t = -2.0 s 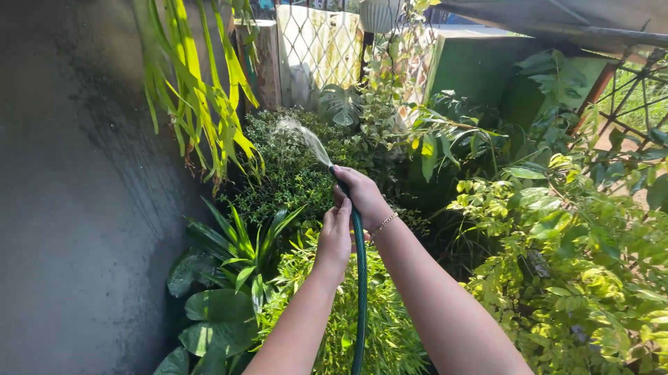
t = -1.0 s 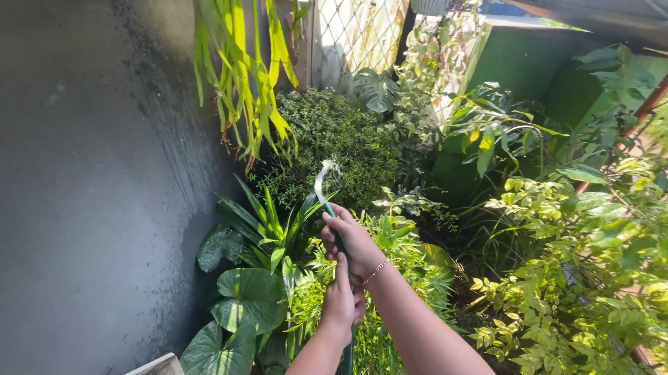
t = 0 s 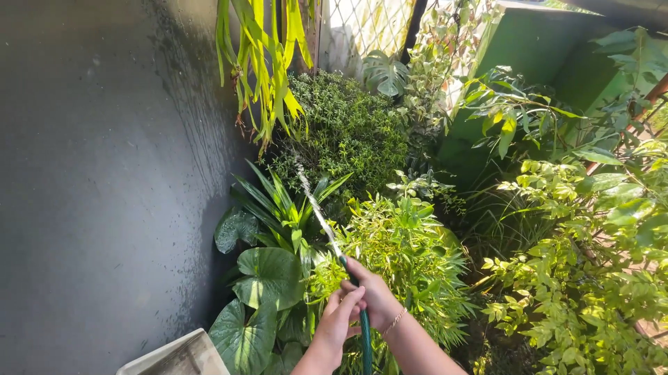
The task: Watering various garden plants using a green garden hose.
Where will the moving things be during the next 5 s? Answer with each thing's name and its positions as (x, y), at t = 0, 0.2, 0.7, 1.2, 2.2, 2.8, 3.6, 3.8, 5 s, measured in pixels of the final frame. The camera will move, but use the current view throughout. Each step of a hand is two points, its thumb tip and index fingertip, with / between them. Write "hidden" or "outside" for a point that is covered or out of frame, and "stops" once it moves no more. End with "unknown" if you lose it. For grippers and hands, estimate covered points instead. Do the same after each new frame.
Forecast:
green garden hose: (365, 325) (369, 331) outside outside outside outside outside outside outside
left hand: (361, 288)/(360, 292) (361, 287)/(359, 294) (389, 291)/(388, 299) (414, 311)/(413, 324) (375, 352)/(385, 370) (353, 370)/outside (354, 367)/(374, 374) (349, 367)/(367, 372) outside
right hand: (346, 258)/(338, 262) (348, 268)/(336, 266) (381, 296)/(384, 320) (404, 326)/(402, 338) (376, 353)/(373, 365) (356, 359)/(353, 370) (353, 355)/(349, 366) (349, 357)/(345, 369) (376, 365)/outside

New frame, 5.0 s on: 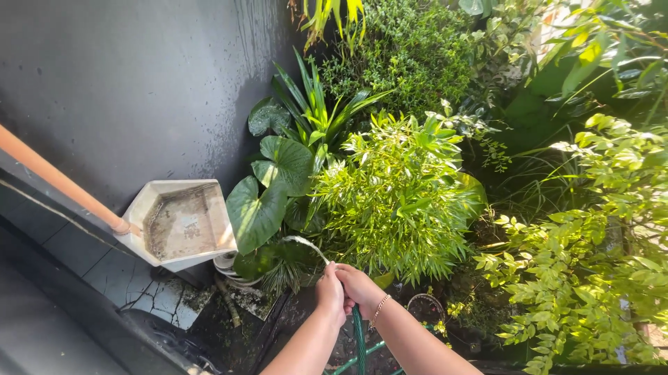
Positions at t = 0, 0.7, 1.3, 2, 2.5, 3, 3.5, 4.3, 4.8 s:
green garden hose: (359, 331) (370, 306) (376, 303) (416, 266) (417, 194) (394, 145) (391, 159) (384, 160) (384, 150)
left hand: (331, 264)/(352, 275) (349, 216)/(363, 234) (349, 216)/(365, 226) (405, 181)/(419, 200) (438, 112)/(444, 130) (422, 54)/(421, 78) (406, 79)/(413, 73) (398, 81)/(403, 73) (405, 66)/(403, 63)
right hand: (334, 244)/(326, 250) (355, 216)/(346, 222) (361, 211)/(350, 216) (411, 183)/(398, 186) (427, 110)/(413, 113) (420, 36)/(407, 41) (409, 76)/(399, 79) (404, 74)/(393, 77) (402, 52)/(391, 55)

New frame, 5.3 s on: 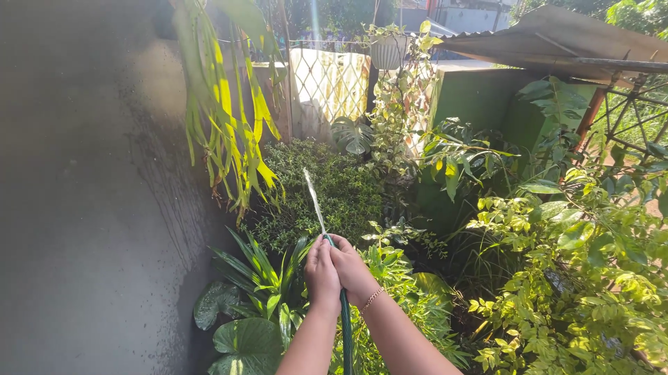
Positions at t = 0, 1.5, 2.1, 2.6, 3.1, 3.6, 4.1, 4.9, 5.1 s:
green garden hose: (345, 312) (369, 321) (358, 333) (368, 329) (355, 282) (339, 216) (312, 188) (296, 152) (296, 151)
left hand: (324, 243)/(324, 236) (350, 245)/(344, 239) (330, 253)/(324, 244) (333, 240)/(320, 225) (312, 172)/(300, 158) (302, 53)/(288, 48) (269, 29)/(262, 33) outside outside
right hand: (325, 230)/(317, 232) (345, 233)/(336, 234) (329, 241)/(320, 242) (331, 233)/(321, 232) (312, 170)/(301, 172) (297, 78)/(287, 84) (271, 56)/(261, 62) (254, 10)/(246, 17) (255, 13)/(247, 19)

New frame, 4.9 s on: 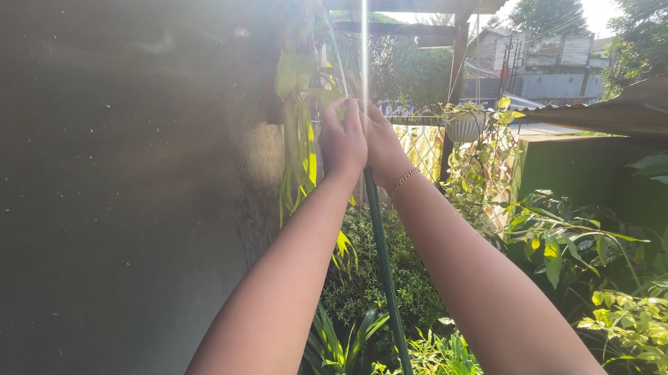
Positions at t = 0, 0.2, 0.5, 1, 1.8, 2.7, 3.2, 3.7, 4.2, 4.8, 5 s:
green garden hose: (379, 240) (378, 239) (376, 234) (369, 256) (362, 292) outside outside (366, 368) (390, 345) outside outside
left hand: (352, 98)/(345, 101) (350, 100)/(343, 104) (349, 98)/(341, 99) (342, 136)/(337, 136) (333, 178)/(328, 177) (333, 292)/(330, 284) (328, 279)/(325, 268) (343, 257)/(337, 247) (372, 236)/(367, 226) (381, 274)/(376, 266) (382, 296)/(380, 290)
right hand: (350, 116)/(341, 120) (350, 118)/(341, 122) (346, 110)/(339, 115) (340, 141)/(334, 143) (332, 174)/(327, 173) (334, 279)/(329, 269) (329, 270)/(324, 259) (344, 256)/(340, 247) (374, 237)/(368, 230) (385, 272)/(379, 264) (385, 288)/(379, 280)

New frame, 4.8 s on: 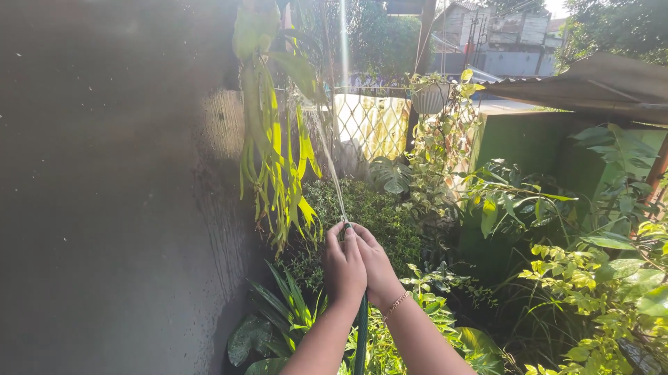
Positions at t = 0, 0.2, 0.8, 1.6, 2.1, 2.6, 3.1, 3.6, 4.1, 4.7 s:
green garden hose: (363, 317) (363, 334) outside outside outside outside outside outside outside outside
left hand: (348, 229)/(343, 224) (348, 251)/(347, 246) (360, 329)/(360, 330) outside outside outside (380, 342)/(380, 342) (432, 320)/(429, 311) (442, 351)/(438, 347) (441, 356)/(435, 354)
right hand: (351, 227)/(346, 221) (351, 243)/(346, 236) (365, 311)/(361, 302) (360, 346)/(355, 339) (359, 359)/(354, 351) (365, 356)/(359, 348) (382, 333)/(376, 326) (429, 327)/(420, 319) (445, 345)/(436, 335) (445, 348)/(434, 340)

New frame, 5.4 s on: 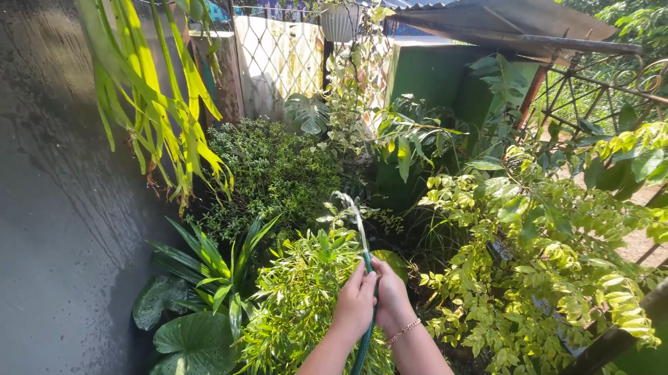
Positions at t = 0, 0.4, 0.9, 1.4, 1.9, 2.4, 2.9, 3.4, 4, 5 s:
green garden hose: (367, 333) (376, 356) (381, 369) (366, 369) (379, 289) (387, 283) (375, 343) (372, 321) (379, 307) (373, 302)
left hand: (371, 274)/(365, 259) (385, 288)/(375, 275) (404, 297)/(399, 287) (381, 295)/(375, 284) (378, 298)/(377, 289) (392, 293)/(385, 281) (387, 254)/(372, 238) (391, 208)/(380, 183) (402, 173)/(416, 201) (399, 168)/(414, 194)
right hand: (372, 262)/(364, 257) (385, 273)/(377, 267) (398, 279)/(390, 271) (379, 275)/(373, 268) (375, 277)/(369, 269) (386, 271)/(380, 263) (377, 239)/(372, 229) (388, 145)/(382, 138) (397, 81)/(386, 78) (399, 82)/(389, 78)

